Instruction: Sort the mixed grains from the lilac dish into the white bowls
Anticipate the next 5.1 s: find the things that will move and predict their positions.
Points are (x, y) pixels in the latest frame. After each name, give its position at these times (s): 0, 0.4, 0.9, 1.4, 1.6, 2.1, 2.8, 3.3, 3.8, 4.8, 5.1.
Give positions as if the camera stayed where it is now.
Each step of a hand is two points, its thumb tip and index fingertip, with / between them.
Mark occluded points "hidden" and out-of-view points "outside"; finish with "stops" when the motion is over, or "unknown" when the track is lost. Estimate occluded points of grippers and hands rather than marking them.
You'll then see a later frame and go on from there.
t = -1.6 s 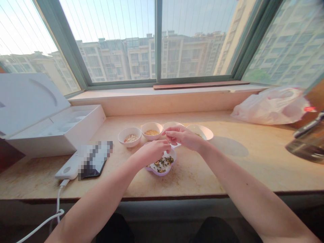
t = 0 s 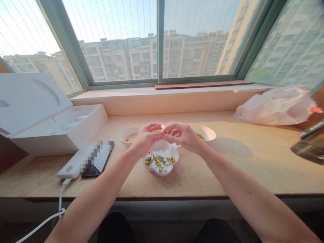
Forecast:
pinch of green mung beans: (164, 132) (164, 136) (178, 123) (194, 120) (197, 132) hidden hidden hidden hidden hidden hidden
pinch of green mung beans: hidden hidden hidden hidden hidden (163, 130) (163, 134) (183, 120) (195, 129) hidden hidden
left hand: (166, 133)/(160, 128) (163, 134)/(162, 134) (158, 150)/(163, 156) (158, 151)/(165, 154) (160, 148)/(168, 150) (165, 134)/(161, 126) (165, 136)/(159, 124) (154, 149)/(160, 152) (156, 153)/(159, 160) (169, 144)/(171, 133) (167, 135)/(164, 126)
right hand: (163, 137)/(164, 134) (163, 138)/(164, 139) (179, 124)/(177, 127) (196, 122)/(193, 123) (198, 132)/(197, 134) (176, 123)/(174, 125) (162, 137)/(161, 138) (183, 120)/(184, 124) (197, 132)/(196, 133) (182, 123)/(182, 126) (167, 132)/(165, 131)

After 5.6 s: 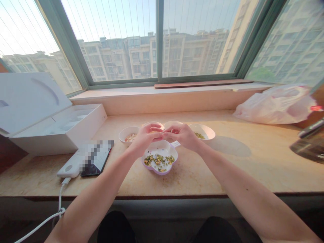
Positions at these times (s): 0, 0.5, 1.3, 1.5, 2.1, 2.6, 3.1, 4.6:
pinch of green mung beans: (164, 134) (169, 133) (189, 120) (191, 121) hidden hidden hidden hidden
left hand: (164, 135)/(163, 130) (159, 148)/(163, 153) (157, 144)/(163, 146) (157, 138)/(163, 139) (158, 135)/(162, 134) (160, 139)/(157, 135) (162, 141)/(158, 134) (147, 151)/(149, 154)
right hand: (162, 134)/(163, 135) (170, 131)/(169, 139) (190, 122)/(190, 124) (192, 123)/(193, 127) (201, 120)/(198, 121) (163, 133)/(162, 132) (158, 142)/(155, 140) (169, 134)/(167, 139)

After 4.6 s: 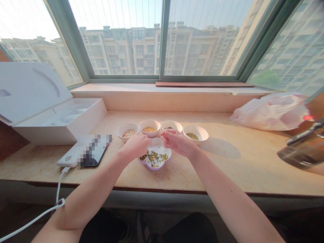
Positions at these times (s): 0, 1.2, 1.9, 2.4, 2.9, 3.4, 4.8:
pinch of green mung beans: (162, 134) (193, 129) hidden hidden hidden hidden hidden
small black bean: hidden hidden (161, 128) (166, 126) (172, 127) (170, 128) hidden
left hand: (143, 147)/(145, 150) (154, 138)/(156, 139) (165, 128)/(162, 133) (164, 137)/(164, 141) (151, 153)/(155, 159) (155, 152)/(157, 157) (166, 131)/(162, 135)
right hand: (164, 133)/(161, 138) (193, 130)/(193, 130) (161, 132)/(159, 129) (166, 127)/(164, 130) (174, 129)/(171, 130) (171, 129)/(169, 129) (161, 133)/(160, 130)

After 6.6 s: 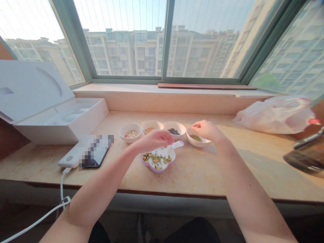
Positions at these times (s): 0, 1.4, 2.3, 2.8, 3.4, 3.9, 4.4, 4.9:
pinch of green mung beans: (172, 140) (170, 128) (190, 123) (192, 129) (192, 135) hidden hidden hidden
small yellow grain: hidden hidden hidden hidden hidden (159, 154) (157, 128) (151, 126)
left hand: (170, 145)/(172, 146) (167, 138)/(167, 138) (156, 160)/(158, 162) (158, 159)/(158, 161) (160, 157)/(159, 158) (158, 157)/(158, 159) (156, 131)/(157, 135) (151, 127)/(151, 131)
right hand: (194, 129)/(192, 132) (169, 128)/(170, 131) (191, 125)/(191, 127) (193, 131)/(194, 133) (191, 137)/(193, 137) (189, 134)/(190, 135) (185, 127)/(185, 129) (151, 164)/(149, 157)

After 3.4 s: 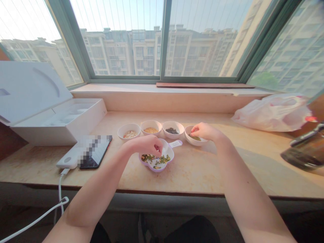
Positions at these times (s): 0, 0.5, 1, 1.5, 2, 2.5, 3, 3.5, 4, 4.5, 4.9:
small yellow grain: hidden (158, 154) (156, 128) (149, 126) (154, 127) hidden hidden hidden hidden hidden hidden
pinch of green mung beans: hidden hidden hidden hidden hidden (154, 138) (165, 125) (189, 120) (188, 128) hidden hidden
pinch of green mung beans: hidden hidden hidden hidden hidden hidden hidden hidden hidden (165, 148) (163, 127)
left hand: (159, 156)/(158, 158) (157, 156)/(157, 158) (155, 131)/(155, 135) (149, 126)/(150, 131) (152, 128)/(153, 134) (153, 129)/(153, 134) (159, 140)/(160, 145) (163, 164)/(163, 159) (163, 158)/(163, 161) (165, 153)/(164, 156) (165, 127)/(159, 133)
right hand: (190, 136)/(192, 136) (188, 133)/(189, 134) (183, 127)/(183, 128) (150, 164)/(148, 157) (148, 157)/(153, 158) (152, 140)/(161, 146) (168, 121)/(169, 130) (184, 121)/(191, 127) (188, 131)/(192, 134) (187, 127)/(189, 130) (183, 124)/(185, 128)

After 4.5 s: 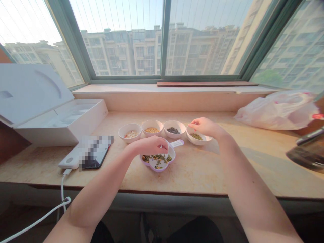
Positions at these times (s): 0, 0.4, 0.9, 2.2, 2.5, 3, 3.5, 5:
pinch of green mung beans: (167, 148) (164, 127) (167, 128) (193, 131) (193, 132) hidden hidden hidden
pinch of green mung beans: hidden hidden hidden hidden hidden (167, 135) (164, 128) (181, 122)
left hand: (166, 152)/(166, 156) (166, 127)/(161, 133) (168, 128)/(165, 130) (165, 159)/(164, 159) (164, 157)/(162, 159) (170, 137)/(164, 144) (168, 125)/(162, 135) (158, 153)/(160, 158)
right hand: (189, 126)/(190, 129) (185, 123)/(186, 127) (170, 126)/(170, 135) (194, 134)/(194, 135) (193, 136)/(194, 136) (186, 122)/(187, 125) (165, 130)/(164, 130) (184, 122)/(184, 127)

